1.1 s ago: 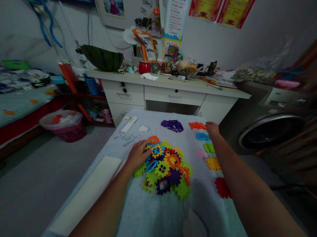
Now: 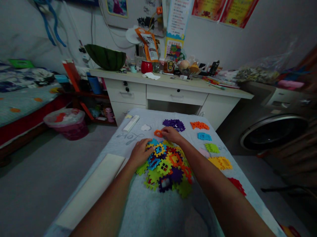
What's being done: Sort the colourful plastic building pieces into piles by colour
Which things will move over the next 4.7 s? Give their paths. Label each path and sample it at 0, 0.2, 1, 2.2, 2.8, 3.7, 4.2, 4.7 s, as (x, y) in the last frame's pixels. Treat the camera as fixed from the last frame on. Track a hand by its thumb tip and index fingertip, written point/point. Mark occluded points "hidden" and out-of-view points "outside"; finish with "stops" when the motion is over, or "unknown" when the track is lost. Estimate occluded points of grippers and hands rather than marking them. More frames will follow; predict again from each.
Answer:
orange square piece: (159, 134) (163, 135) (172, 127) (204, 127) (204, 127) hidden hidden hidden
yellow open frame piece: (159, 149) (159, 149) (159, 149) (159, 149) (159, 149) (179, 144) (211, 160) (224, 163)
right hand: (162, 134)/(160, 136) (167, 133)/(165, 135) (170, 131)/(174, 127) (210, 132)/(208, 130) (175, 141)/(173, 139) (183, 145)/(185, 141) (214, 158)/(213, 157) (193, 159)/(191, 155)

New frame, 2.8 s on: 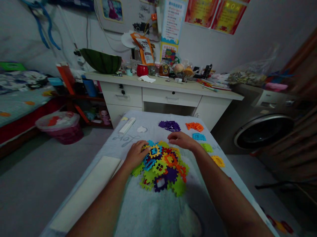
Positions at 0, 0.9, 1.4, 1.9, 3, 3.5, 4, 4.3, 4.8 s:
yellow open frame piece: (155, 151) (174, 145) (204, 159) (217, 162) stops
orange open frame piece: (170, 159) (170, 159) (170, 159) (170, 159) (181, 154) stops
right hand: (170, 142)/(168, 140) (177, 145)/(179, 142) (208, 157)/(207, 156) (188, 158)/(186, 155) (186, 154)/(185, 151) (180, 159)/(182, 151) stops

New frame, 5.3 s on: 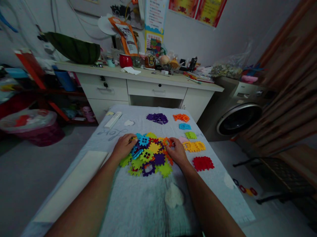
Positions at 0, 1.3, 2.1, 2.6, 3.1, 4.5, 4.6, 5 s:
orange open frame piece: (167, 142) (182, 116) stops
right hand: (167, 146)/(169, 140) (185, 118)/(185, 116) (190, 118)/(190, 115) (181, 120)/(182, 121) (182, 120)/(182, 120) (156, 156)/(152, 144) (156, 155)/(151, 144) (158, 153)/(153, 143)

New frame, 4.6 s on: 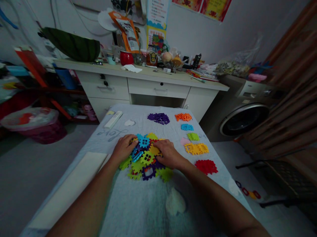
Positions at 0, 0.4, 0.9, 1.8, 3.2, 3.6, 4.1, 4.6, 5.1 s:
solid yellow square piece: (155, 150) (157, 150) (163, 146) (191, 148) (193, 150) stops
lime green window piece: (147, 158) (147, 158) (147, 158) (147, 158) (156, 153) (161, 151) (190, 136) stops
right hand: (157, 157)/(152, 146) (159, 156)/(154, 145) (166, 153)/(161, 140) (193, 153)/(191, 143) (153, 159)/(155, 146) (161, 157)/(160, 144) (193, 140)/(188, 130) (169, 152)/(165, 144) (164, 152)/(160, 148)

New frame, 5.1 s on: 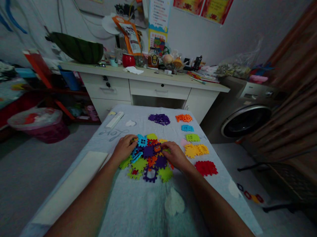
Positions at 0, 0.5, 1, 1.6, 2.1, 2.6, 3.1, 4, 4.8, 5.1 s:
purple open frame piece: (158, 149) (163, 136) (160, 121) hidden hidden hidden hidden hidden hidden hidden
solid purple square piece: (149, 151) (149, 151) (149, 151) (149, 151) (149, 149) (159, 122) stops
red frame piece: hidden hidden hidden hidden hidden (153, 144) (153, 144) (152, 141) (203, 169) (203, 171)
right hand: (164, 153)/(159, 148) (167, 140)/(165, 137) (160, 120)/(159, 122) (152, 147)/(151, 143) (152, 156)/(148, 145) (159, 126)/(160, 119) (161, 130)/(160, 125) (156, 141)/(155, 139) (206, 164)/(201, 162) (210, 169)/(202, 168)

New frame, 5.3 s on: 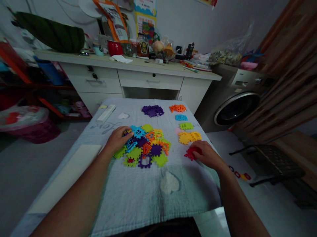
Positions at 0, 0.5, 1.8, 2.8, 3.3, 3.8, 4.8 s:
red frame piece: (193, 153) (190, 145) stops
orange toothed piece: (164, 147) (164, 147) (185, 109) (182, 109) stops
lime green window piece: (158, 134) (158, 134) (158, 134) (158, 134) (158, 134) (157, 134) (179, 125)
right hand: (196, 152)/(191, 151) (171, 149)/(169, 144) (188, 112)/(188, 108) (187, 114)/(183, 113) (160, 124)/(158, 124) (159, 140)/(155, 133) (176, 125)/(173, 117)

